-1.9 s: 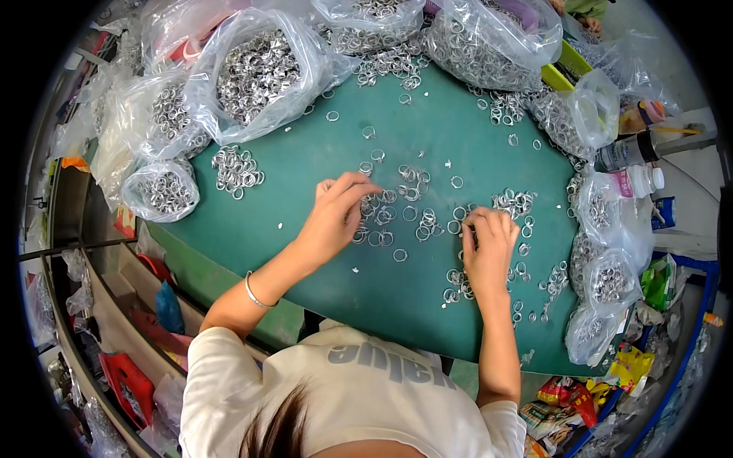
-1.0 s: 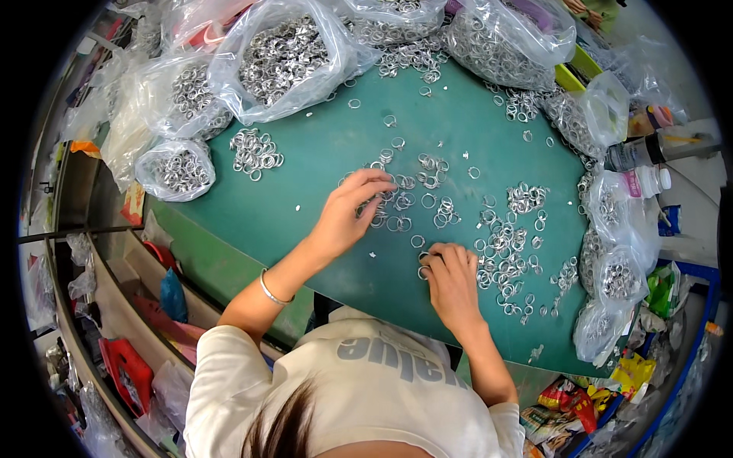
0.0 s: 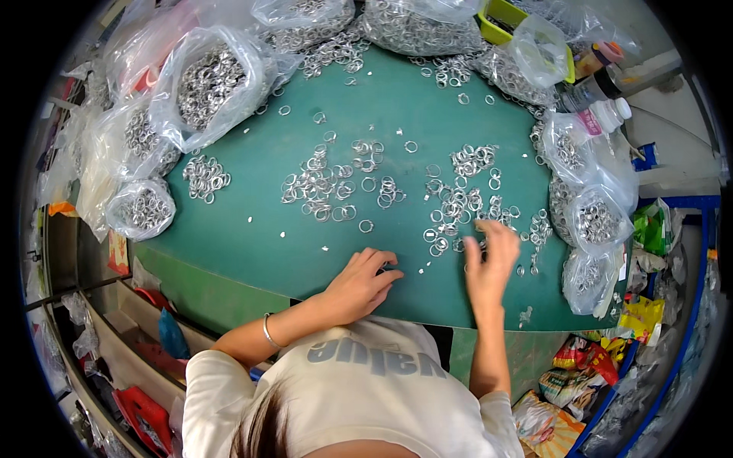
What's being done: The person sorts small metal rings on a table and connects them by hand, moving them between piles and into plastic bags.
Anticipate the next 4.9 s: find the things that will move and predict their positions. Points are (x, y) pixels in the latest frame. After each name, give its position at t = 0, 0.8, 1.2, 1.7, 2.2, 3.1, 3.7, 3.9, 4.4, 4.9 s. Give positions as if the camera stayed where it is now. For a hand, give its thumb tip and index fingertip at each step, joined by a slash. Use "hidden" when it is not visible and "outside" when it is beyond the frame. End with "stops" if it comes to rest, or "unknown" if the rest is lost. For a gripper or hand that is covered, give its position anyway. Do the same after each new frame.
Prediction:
linked silver rings: hidden hidden hidden hidden hidden hidden (497, 215) (483, 234) (465, 249) (463, 260)
small group of large silver rings: hidden hidden hidden hidden (378, 270) (391, 265) (400, 274) stops
left hand: (387, 288)/(400, 274) (419, 224)/(428, 215) (390, 266)/(403, 253) (398, 282)/(410, 270) (439, 189)/(449, 184) (407, 296)/(422, 279) (436, 219)/(457, 204) (435, 187)/(455, 172) (458, 256)/(460, 246) (452, 259)/(458, 249)
right hand: (471, 239)/(479, 224) (497, 222)/(502, 213) (426, 274)/(430, 262) (497, 221)/(501, 215) (481, 230)/(490, 225) (443, 263)/(469, 235) (497, 220)/(501, 213) (481, 237)/(486, 226) (465, 254)/(477, 241) (463, 261)/(476, 258)

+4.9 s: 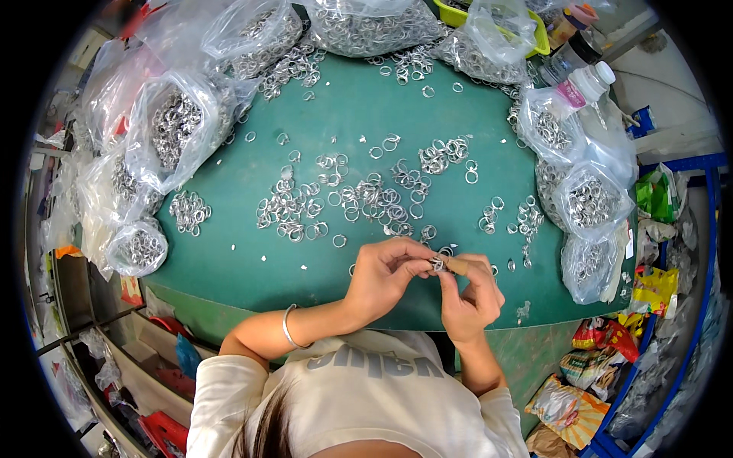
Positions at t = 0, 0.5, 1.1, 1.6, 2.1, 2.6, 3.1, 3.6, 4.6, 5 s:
linked silver rings: (439, 264) (432, 270) (429, 289) (449, 281) (491, 275) (491, 275) (491, 275) (491, 275) hidden hidden
single silver ring: hidden hidden hidden (393, 252) (411, 235) hidden hidden hidden hidden hidden
handful of small silver rings: (529, 218) (529, 218) (529, 218) (529, 218) (529, 218) (529, 218) (526, 221) (523, 226) (494, 262) (458, 295)
left hand: (427, 264)/(434, 253) (427, 285)/(433, 252) (428, 302)/(437, 276) (379, 251)/(403, 243) (410, 235)/(421, 227) (476, 218)/(501, 207) (450, 247)/(470, 236) (427, 239)/(445, 217) (442, 353)/(453, 347) (446, 301)/(471, 312)
right hand: (439, 265)/(450, 261) (435, 278)/(450, 253) (431, 289)/(442, 266) (446, 281)/(462, 254) (525, 247)/(534, 234) (504, 238)/(510, 224) (520, 256)/(527, 236) (531, 267)/(539, 247) (467, 288)/(476, 239) (450, 310)/(446, 289)

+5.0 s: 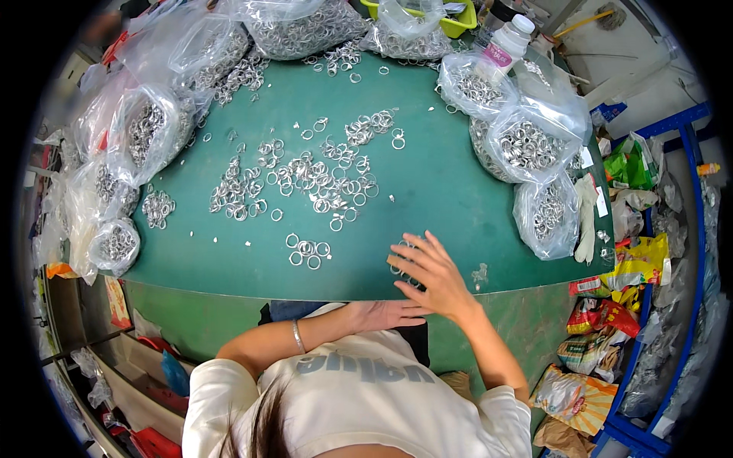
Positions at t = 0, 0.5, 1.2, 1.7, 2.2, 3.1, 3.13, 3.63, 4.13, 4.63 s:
handful of small silver rings: (405, 266) (382, 311) (357, 324) (488, 163) hidden hidden hidden hidden hidden hidden
small group of large silver rings: (307, 252) (307, 252) (307, 252) (307, 252) (307, 252) (307, 252) (307, 252) (308, 252) (292, 249) (292, 249)
left hand: (398, 277)/(428, 288) (389, 282)/(409, 301) (385, 307)/(375, 324) (504, 137)/(504, 155) (540, 164)/(547, 148) (514, 114)/(509, 98) (504, 113)/(498, 94) (328, 274)/(331, 255) (336, 147)/(338, 140) (313, 133)/(322, 137)
right hand: (400, 284)/(391, 260) (382, 332)/(371, 323) (438, 258)/(441, 242) (544, 244)/(560, 236) (558, 174)/(573, 169) (563, 146)/(574, 133) (563, 150)/(579, 137) (342, 232)/(330, 197) (357, 160)/(357, 144) (345, 183)/(347, 142)

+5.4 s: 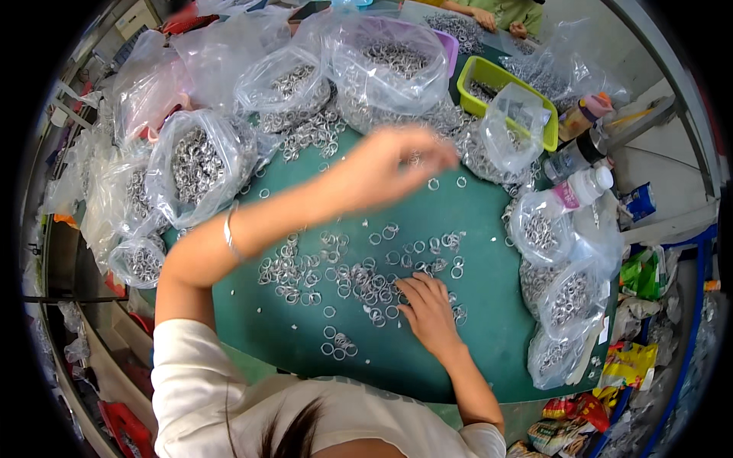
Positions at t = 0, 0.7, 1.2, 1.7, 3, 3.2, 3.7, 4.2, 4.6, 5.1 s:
small group of large silver rings: (338, 343) (338, 343) (338, 343) (338, 343) (338, 343) (338, 343) (348, 354) (348, 350) (354, 348) (357, 356)
left hand: (431, 168)/(450, 155) (374, 285)/(387, 269) (402, 246)/(405, 238) (348, 323)/(354, 316) (375, 321)/(390, 307) (369, 332)/(380, 320) (349, 351)/(362, 340) (359, 289)/(367, 280) (381, 352)/(389, 345) (384, 312)/(393, 298)
right hand: (399, 310)/(400, 281) (470, 263)/(474, 260) (429, 274)/(433, 263) (439, 313)/(443, 307) (399, 325)/(404, 316) (395, 344)/(397, 339) (398, 344)/(400, 333) (433, 338)/(436, 333) (439, 335)/(448, 324) (434, 347)/(437, 339)

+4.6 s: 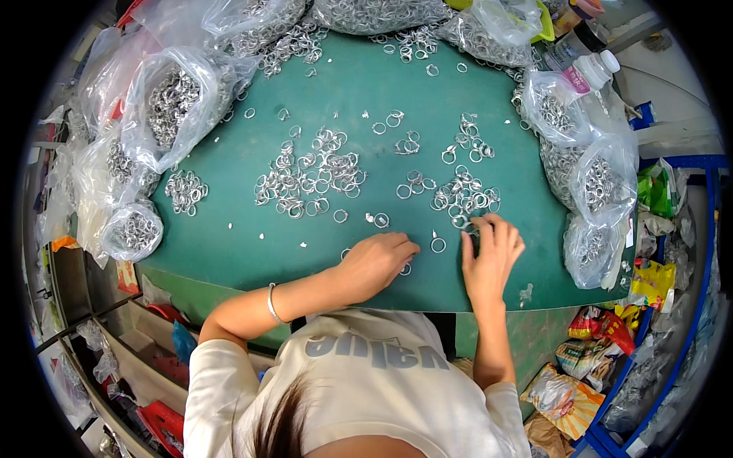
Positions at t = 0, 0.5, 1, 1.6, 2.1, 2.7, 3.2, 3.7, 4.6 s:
small group of large silver rings: (376, 261) (380, 269) (382, 262) (370, 262) (367, 257) (377, 264) (342, 273) (220, 215) hidden
pile of large silver rings: (186, 191) (186, 191) (186, 191) (186, 191) (186, 191) (186, 191) (186, 191) (186, 191) (213, 212)
left hand: (406, 260)/(414, 251) (402, 213)/(410, 194) (393, 266)/(411, 249) (414, 291)/(430, 274) (394, 284)/(404, 268) (368, 278)/(367, 242) (353, 286)/(342, 240) (235, 227)/(207, 199) (204, 193)/(202, 173)
right hand: (467, 234)/(476, 219) (464, 247)/(467, 237) (448, 264)/(452, 252) (479, 253)/(494, 235) (488, 264)/(497, 249) (391, 280)/(401, 248) (346, 278)/(336, 239) (228, 217)/(214, 195) (206, 188)/(205, 182)

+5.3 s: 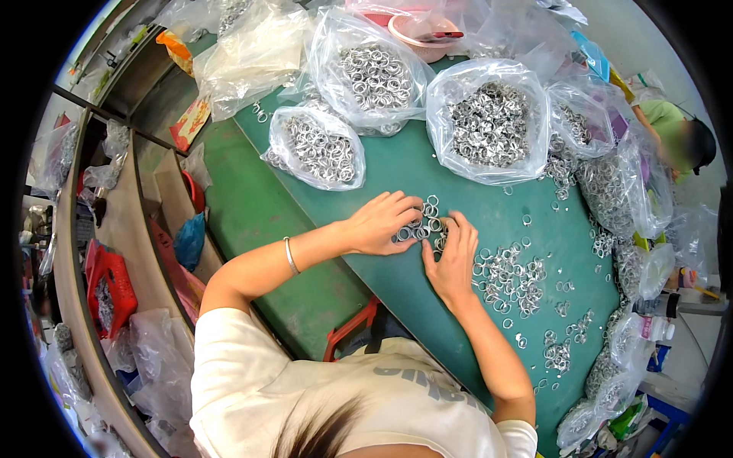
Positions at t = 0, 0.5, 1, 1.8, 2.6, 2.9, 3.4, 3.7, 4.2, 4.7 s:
pile of large silver rings: (424, 226) (421, 219) (409, 197) hidden hidden hidden hidden hidden hidden hidden
a few silver rings: hidden hidden hidden (440, 242) (453, 247) (437, 250) (448, 245) (457, 253) (488, 285) (485, 286)
several loose silver rings: hidden hidden (387, 231) (387, 231) (406, 220) (399, 218) (404, 220) (411, 226) (400, 227) (400, 214)
left hand: (410, 242)/(421, 219) (416, 232)/(419, 221) (420, 177)/(419, 179) (362, 47)/(368, 39) (420, 240)/(432, 225) (417, 225)/(418, 213) (411, 251)/(432, 215) (426, 241)/(431, 229) (416, 244)/(420, 232) (415, 215)/(423, 208)
right hand: (425, 242)/(440, 216) (432, 234)/(435, 222) (479, 216)/(474, 212) (399, 63)/(402, 66) (447, 256)/(447, 240) (434, 254)/(444, 241) (444, 252)/(447, 234) (455, 259)/(461, 239) (480, 273)/(477, 271) (488, 274)/(487, 275)

